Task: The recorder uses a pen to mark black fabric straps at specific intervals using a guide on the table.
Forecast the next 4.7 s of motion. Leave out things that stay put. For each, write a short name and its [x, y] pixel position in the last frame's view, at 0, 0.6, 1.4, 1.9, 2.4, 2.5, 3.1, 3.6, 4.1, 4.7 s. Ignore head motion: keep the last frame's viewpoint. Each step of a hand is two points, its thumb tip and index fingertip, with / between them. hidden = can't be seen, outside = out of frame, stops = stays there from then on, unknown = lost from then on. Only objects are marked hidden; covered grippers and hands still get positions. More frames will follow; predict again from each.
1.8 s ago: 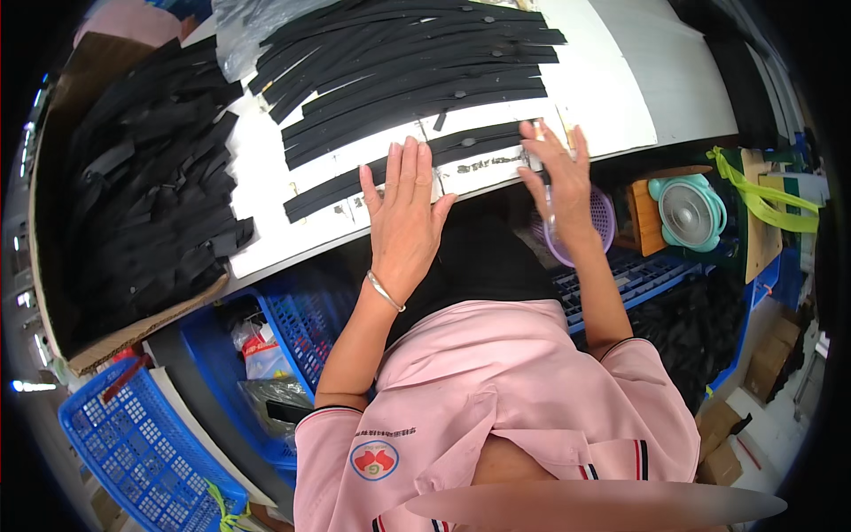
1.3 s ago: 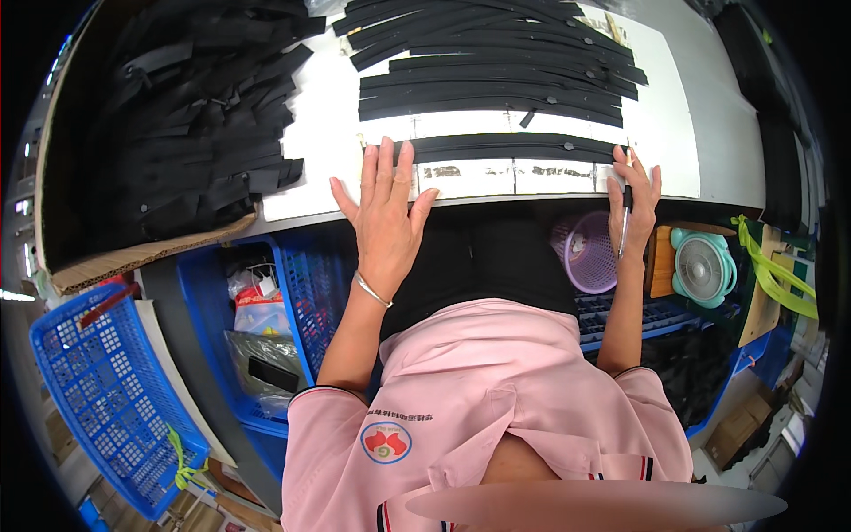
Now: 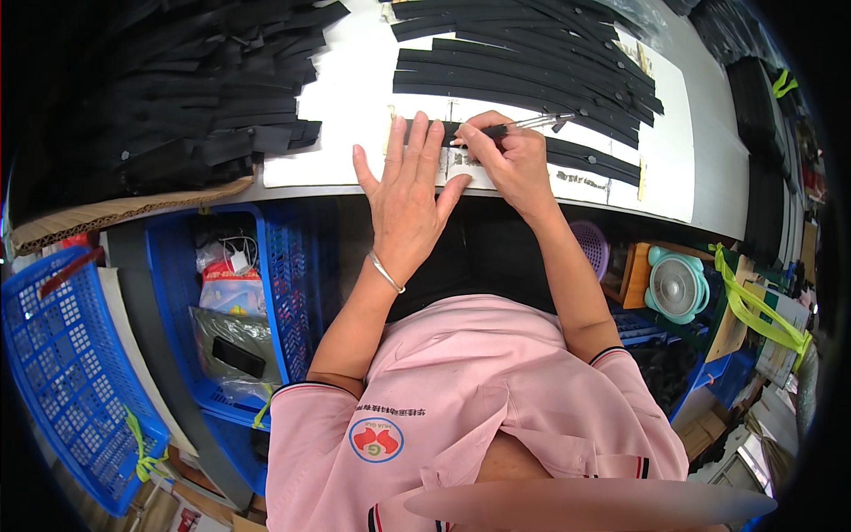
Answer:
pen with black grip: [513, 126] [554, 141] [587, 148] [585, 151] [651, 175] [660, 173] [641, 165] [642, 169] [655, 189] [660, 185]
batch of black zipper straps: [532, 63] [532, 63] [532, 63] [532, 63] [532, 63] [532, 63] [532, 63] [532, 63] [533, 48] [529, 3]
black zipper strap: [535, 145] [525, 145] [529, 147] [531, 147] [536, 147] [537, 148] [531, 146] [530, 146] [518, 112] [543, 42]
left hand: [463, 180]/[436, 125] [458, 181]/[434, 127] [512, 177]/[520, 142] [524, 156]/[525, 150] [518, 155]/[519, 148] [520, 155]/[520, 150] [588, 167]/[591, 159] [588, 169]/[591, 159] [577, 132]/[595, 89] [546, 99]/[546, 53]
right hand: [463, 132]/[464, 140] [507, 134]/[500, 140] [549, 137]/[549, 138] [547, 144]/[545, 149] [618, 155]/[607, 157] [632, 151]/[621, 154] [615, 148]/[609, 152] [614, 158]/[609, 164] [626, 165]/[618, 173] [632, 162]/[624, 159]

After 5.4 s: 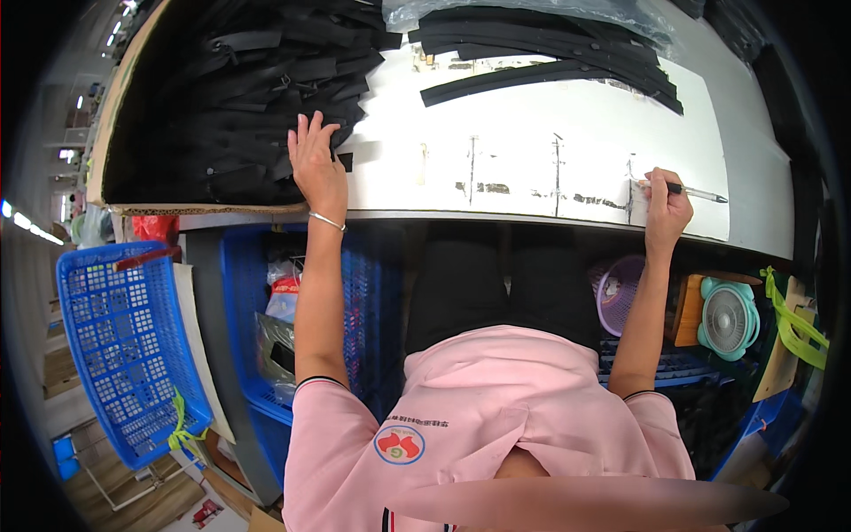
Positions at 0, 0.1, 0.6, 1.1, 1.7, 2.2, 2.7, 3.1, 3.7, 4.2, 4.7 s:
pen with black grip: [686, 190] [685, 189] [687, 195] [686, 197] [682, 191] [641, 246] [644, 239] [654, 235] [572, 171] [532, 161] [530, 160]
black zipper strap: hidden hidden hidden hidden [269, 98] [505, 163] [557, 171] [545, 172] [548, 169] hidden hidden
left hand: [327, 152]/[336, 129] [327, 146]/[334, 126] [337, 90]/[311, 69] [354, 104]/[329, 96] [344, 108]/[343, 96] [570, 171]/[575, 162] [507, 163]/[516, 141] [492, 203]/[478, 165] [496, 211]/[470, 167] unknown
right hand: [656, 172]/[649, 173] [654, 171]/[647, 172] [657, 176]/[650, 176] [656, 177]/[649, 178] [650, 171]/[644, 173] [636, 191]/[649, 173] [629, 220]/[651, 187] [639, 214]/[658, 185] [522, 158]/[514, 149] [490, 154]/[489, 152] [487, 164]/[488, 171]

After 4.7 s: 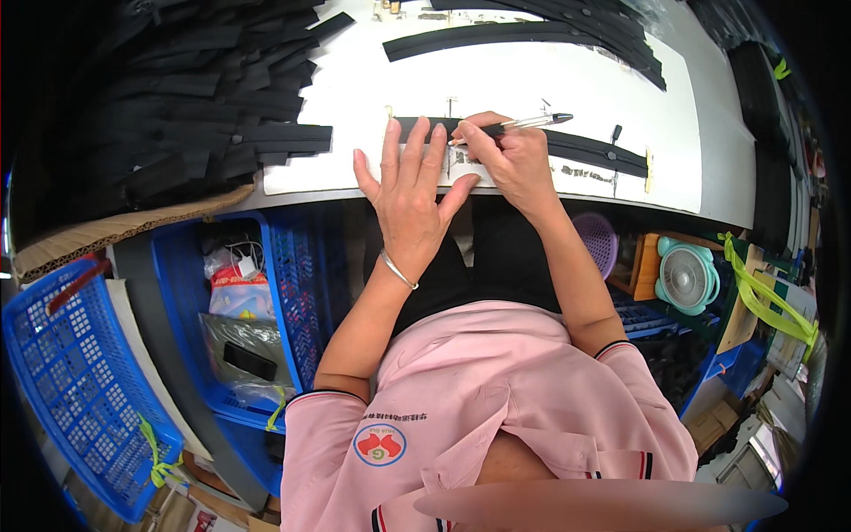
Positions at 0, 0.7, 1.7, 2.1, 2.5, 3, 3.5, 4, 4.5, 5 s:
pen with black grip: [513, 126] [604, 140] [586, 137] [670, 160] [661, 161] [646, 160] [652, 167] [665, 175] stops
black zipper strap: hidden [534, 141] [539, 140] [546, 141] [547, 140] [539, 142] [536, 142] [536, 139] [542, 86] [535, 83]
right hand: [464, 129]/[461, 136] [566, 123]/[556, 131] [551, 133]/[547, 144] [645, 144]/[627, 148] [638, 143]/[623, 145] [621, 143]/[613, 150] [626, 149]/[614, 156] [634, 159]/[623, 165] [645, 153]/[631, 152] [640, 149]/[629, 148]

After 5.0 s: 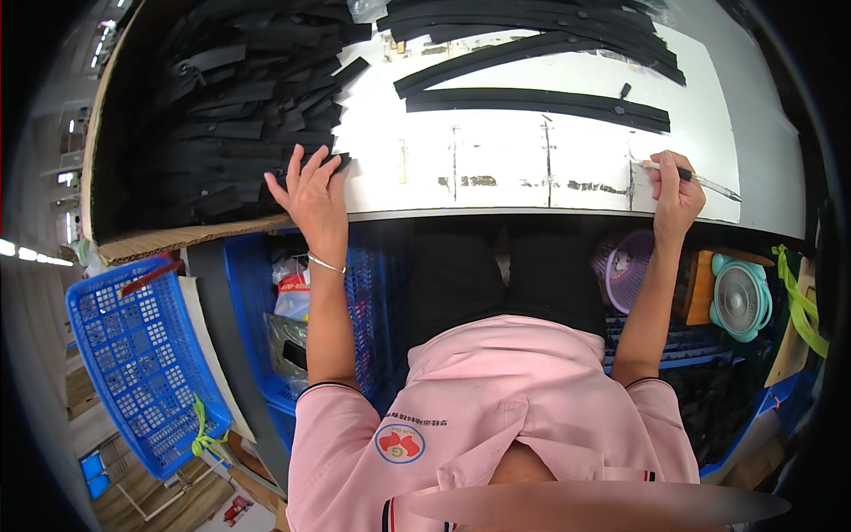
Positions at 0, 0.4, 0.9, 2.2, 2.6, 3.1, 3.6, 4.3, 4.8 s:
pen with black grip: [694, 178] [668, 170] [625, 229] [523, 138] [517, 141] [514, 145] [617, 150] [597, 150] [597, 153]
black zipper strap: [259, 169] [427, 152] [513, 151] [529, 158] [529, 158] [529, 159] [533, 159] [538, 159] [539, 156]
left hand: [337, 171]/[337, 156] [534, 168]/[536, 135] [543, 203]/[535, 148] [489, 208]/[446, 155] unknown
right hand: [663, 155]/[653, 156] [646, 153]/[647, 135] [619, 196]/[634, 168] [473, 139]/[474, 143] [468, 144]/[473, 141] [468, 156]/[481, 168] [571, 137]/[570, 146] [557, 142]/[558, 149] [557, 154]/[561, 161]

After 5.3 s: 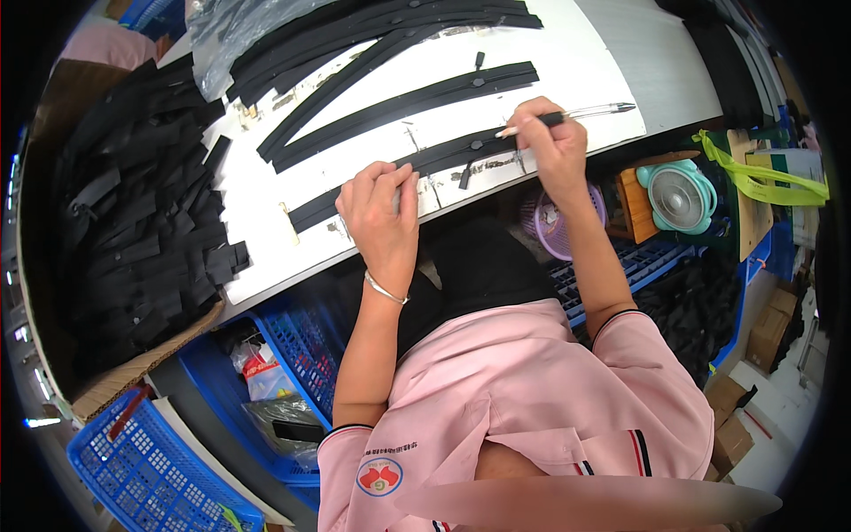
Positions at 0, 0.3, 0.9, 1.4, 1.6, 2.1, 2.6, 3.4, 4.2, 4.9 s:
pen with black grip: [568, 116] [566, 112] [550, 122] [549, 119] [581, 128] [588, 128] [584, 133] [565, 181] [546, 163] [390, 164]
black zipper strap: [425, 161] [431, 156] [418, 167] [415, 168] [429, 168] [393, 97] stops
left hand: [413, 179]/[407, 173] [435, 167]/[434, 159] [493, 151]/[493, 143] [490, 151]/[494, 140] [482, 177]/[491, 144] [305, 125]/[303, 109] [280, 162]/[280, 156] [372, 182]/[365, 161] [369, 228]/[326, 202] [376, 223]/[332, 201]
right hand: [518, 117]/[510, 127] [522, 110]/[517, 118] [511, 118]/[512, 124] [511, 130]/[512, 138] [542, 125]/[539, 136] [545, 117]/[537, 122] [536, 115]/[532, 113] [546, 146]/[547, 124] [494, 143]/[486, 118] [349, 181]/[349, 176]

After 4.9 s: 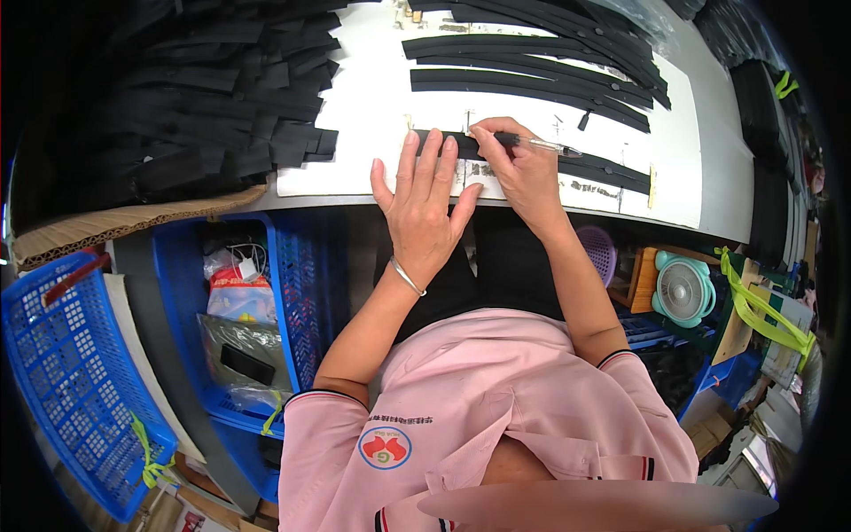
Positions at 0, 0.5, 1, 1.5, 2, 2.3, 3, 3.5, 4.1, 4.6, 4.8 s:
pen with black grip: [525, 142] [521, 144] [614, 158] [597, 155] [605, 166] [590, 164] [660, 176] [645, 173] [655, 180] [672, 191] [672, 190]
black zipper strap: [548, 157] [546, 156] [537, 156] [538, 155] [544, 154] [544, 154] [559, 156] [546, 160] [540, 158] [543, 91] [543, 108]
left hand: [475, 186]/[450, 143] [474, 187]/[451, 143] [466, 187]/[444, 144] [473, 186]/[453, 141] [538, 165]/[541, 159] [539, 166]/[541, 160] [540, 163]/[544, 156] [601, 177]/[603, 171] [595, 180]/[608, 166] [584, 137]/[585, 105] [515, 146]/[524, 125]
right hand: [479, 135]/[477, 130] [474, 147]/[478, 159] [574, 140]/[565, 145] [560, 142]/[560, 148] [565, 147]/[563, 154] [559, 156]/[559, 164] [635, 159]/[622, 163] [623, 160]/[616, 165] [624, 171]/[616, 177] [646, 172]/[634, 172] [645, 169]/[635, 169]

